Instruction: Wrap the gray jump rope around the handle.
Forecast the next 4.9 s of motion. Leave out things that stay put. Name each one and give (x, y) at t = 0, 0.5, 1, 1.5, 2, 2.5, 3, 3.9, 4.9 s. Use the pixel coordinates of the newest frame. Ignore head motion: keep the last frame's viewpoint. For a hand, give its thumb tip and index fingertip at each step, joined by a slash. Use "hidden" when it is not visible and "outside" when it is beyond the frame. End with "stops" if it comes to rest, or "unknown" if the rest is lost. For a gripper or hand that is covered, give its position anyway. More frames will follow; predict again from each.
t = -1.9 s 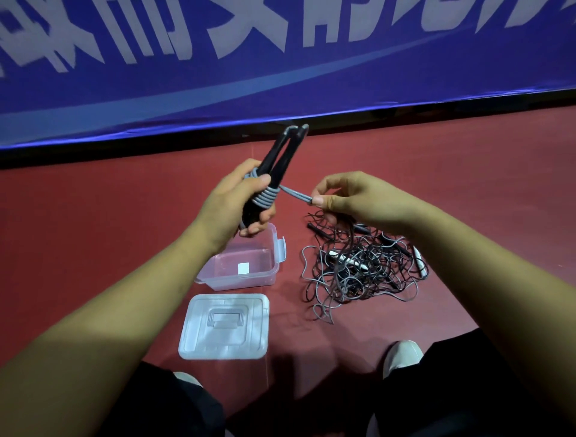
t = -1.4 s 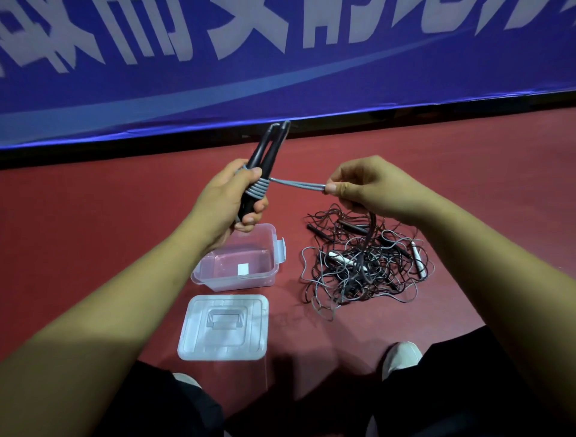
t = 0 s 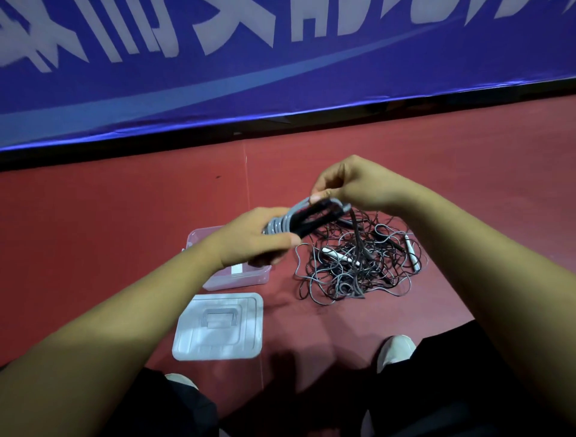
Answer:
gray jump rope with black handles: (288, 223) (241, 185) (243, 175) (244, 182) (271, 230) (248, 208) (227, 202) (220, 202) (237, 198)
left hand: (303, 241)/(297, 233) (246, 174)/(248, 144) (256, 173)/(246, 168) (254, 194)/(245, 181) (287, 241)/(268, 241) (256, 200)/(265, 190) (240, 192)/(232, 191) (232, 212)/(231, 202) (244, 178)/(256, 172)
right hand: (317, 201)/(316, 204) (302, 192)/(307, 191) (308, 182)/(317, 186) (283, 190)/(295, 199) (270, 183)/(278, 182) (281, 183)/(284, 191) (271, 206)/(279, 206) (252, 204)/(264, 223) (281, 186)/(276, 189)

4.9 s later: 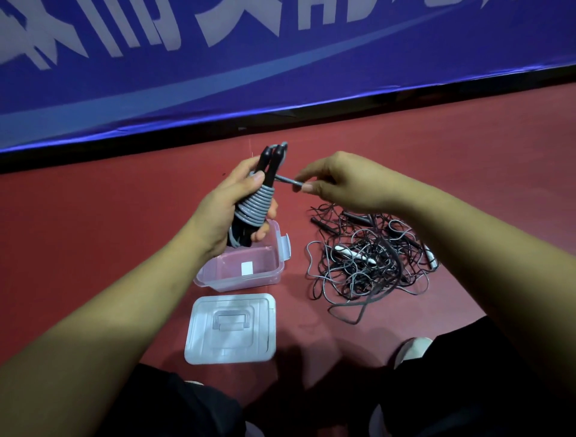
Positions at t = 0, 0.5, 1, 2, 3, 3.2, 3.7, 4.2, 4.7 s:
gray jump rope with black handles: (256, 200) (242, 191) (281, 229) (258, 200) (264, 208) (284, 228) (275, 211) (251, 204) (261, 195)
left hand: (264, 178)/(276, 170) (260, 185)/(252, 183) (302, 238)/(293, 229) (255, 165)/(285, 179) (275, 216)/(270, 200) (303, 236)/(282, 229) (294, 217)/(288, 221) (265, 178)/(272, 178) (281, 201)/(278, 193)
right hand: (303, 186)/(297, 189) (308, 193)/(305, 191) (288, 178)/(295, 184) (311, 196)/(318, 201) (282, 210)/(291, 217) (285, 195)/(293, 205) (302, 184)/(307, 181) (306, 190)/(311, 192) (302, 209)/(309, 220)

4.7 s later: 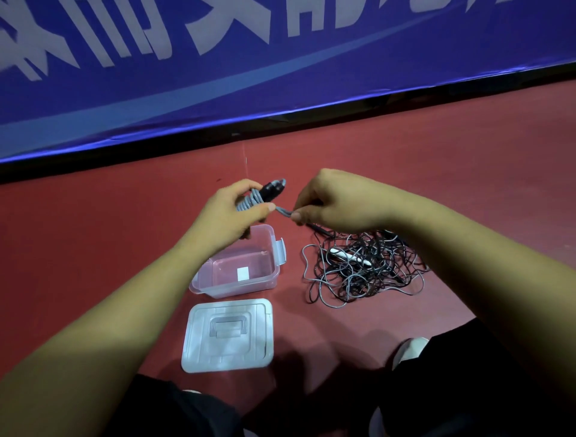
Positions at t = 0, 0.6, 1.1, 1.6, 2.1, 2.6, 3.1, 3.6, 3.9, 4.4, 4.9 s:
gray jump rope with black handles: (251, 201) (286, 233) (263, 220) (249, 189) (276, 229) (265, 228) (249, 205) (260, 210) (264, 216) stops
left hand: (272, 207)/(268, 199) (313, 245)/(294, 240) (276, 190)/(287, 179) (274, 189)/(269, 172) (300, 243)/(282, 232) (293, 202)/(288, 214) (264, 163)/(267, 162) (270, 166)/(283, 166) (270, 172)/(284, 174) (280, 184)/(287, 180) (276, 178)/(285, 179)
right hand: (292, 214)/(299, 225) (291, 202)/(299, 210) (301, 201)/(302, 211) (304, 187)/(309, 199) (282, 217)/(292, 228) (286, 190)/(296, 191) (297, 185)/(307, 190) (298, 163)/(310, 154) (297, 167)/(293, 170) (294, 183)/(296, 176) (288, 184)/(287, 175)

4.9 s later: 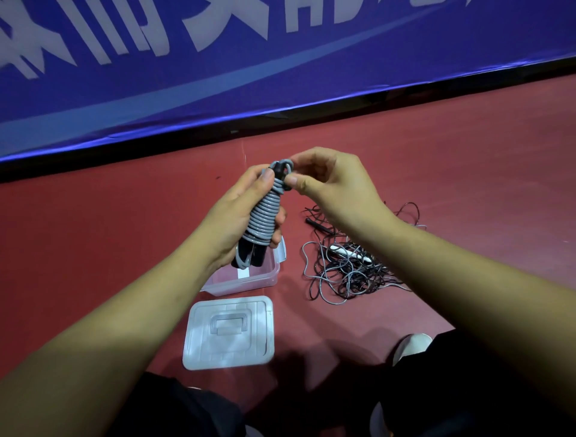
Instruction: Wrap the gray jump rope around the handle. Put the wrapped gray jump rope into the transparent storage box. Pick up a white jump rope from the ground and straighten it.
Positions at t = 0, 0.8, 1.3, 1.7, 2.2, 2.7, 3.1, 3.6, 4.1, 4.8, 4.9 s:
gray jump rope with black handles: (263, 216) (249, 244) (246, 219) (229, 236) (237, 256) (242, 269) stops
jump rope with white handles: (350, 253) (350, 253) (350, 253) (350, 253) (350, 253) (350, 253) (350, 253) (350, 253) (334, 225) (421, 142) (452, 90)
left hand: (275, 175)/(285, 175) (278, 224)/(278, 213) (225, 243)/(229, 226) (208, 245)/(216, 235) (223, 261)/(225, 256) (226, 245)/(231, 245) (303, 246)/(308, 244) (316, 265)/(325, 252) (324, 239)/(322, 240) (342, 109)/(339, 113) (333, 92)/(328, 101)
right hand: (288, 180)/(287, 171) (283, 192)/(288, 202) (278, 198)/(281, 189) (245, 239)/(246, 232) (254, 254)/(252, 251) (263, 237)/(263, 232) (351, 257)/(360, 242) (337, 274)/(340, 261) (337, 255)/(334, 255) (386, 196)/(383, 199) (413, 161)/(408, 165)

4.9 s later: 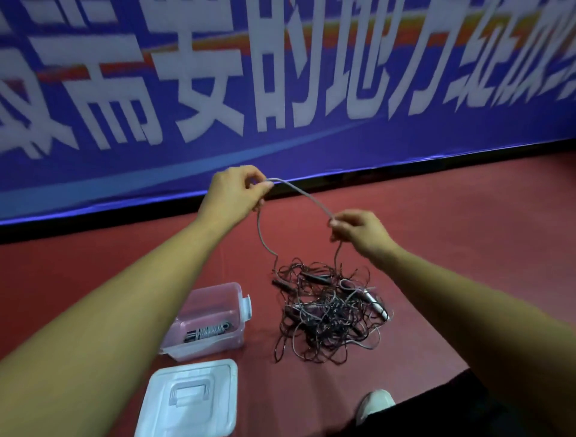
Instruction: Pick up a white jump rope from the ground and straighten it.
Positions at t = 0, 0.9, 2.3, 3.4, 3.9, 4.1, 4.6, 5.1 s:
jump rope with white handles: (301, 192) (275, 198) (230, 273) (200, 232) (242, 232) (193, 220) (207, 249) (234, 238)
left hand: (269, 183)/(267, 189) (277, 207)/(285, 209) (233, 248)/(243, 254) (205, 222)/(205, 227) (242, 243)/(234, 250) (206, 224)/(198, 229) (204, 257)/(197, 261) (237, 248)/(239, 250)
right hand: (332, 226)/(328, 229) (307, 143)/(314, 155) (257, 258)/(255, 263) (283, 269)/(293, 279) (275, 266)/(286, 271) (302, 274)/(311, 278) (284, 251)/(290, 258) (252, 256)/(260, 263)

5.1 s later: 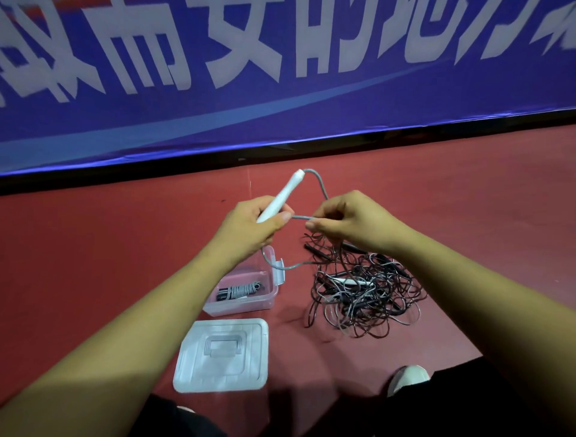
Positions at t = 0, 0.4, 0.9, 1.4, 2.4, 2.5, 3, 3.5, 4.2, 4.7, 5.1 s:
jump rope with white handles: (279, 200) (204, 187) (291, 206) (208, 185) (272, 193) (298, 209) (226, 192) (289, 195) (296, 201) (247, 179) (283, 188)
left hand: (287, 214)/(288, 216) (214, 201)/(215, 200) (298, 224)/(296, 228) (219, 198)/(221, 195) (278, 208)/(285, 204) (301, 222)/(305, 229) (231, 205)/(233, 210) (294, 214)/(293, 226) (300, 215)/(305, 218) (254, 191)/(257, 191) (291, 201)/(289, 207)
right hand: (306, 224)/(314, 234) (354, 221)/(358, 228) (312, 218)/(320, 229) (347, 233)/(355, 242) (317, 232)/(322, 244) (309, 222)/(314, 236) (357, 233)/(360, 241) (316, 217)/(321, 231) (313, 207)/(314, 221) (338, 234)/(342, 244) (312, 207)/(316, 222)

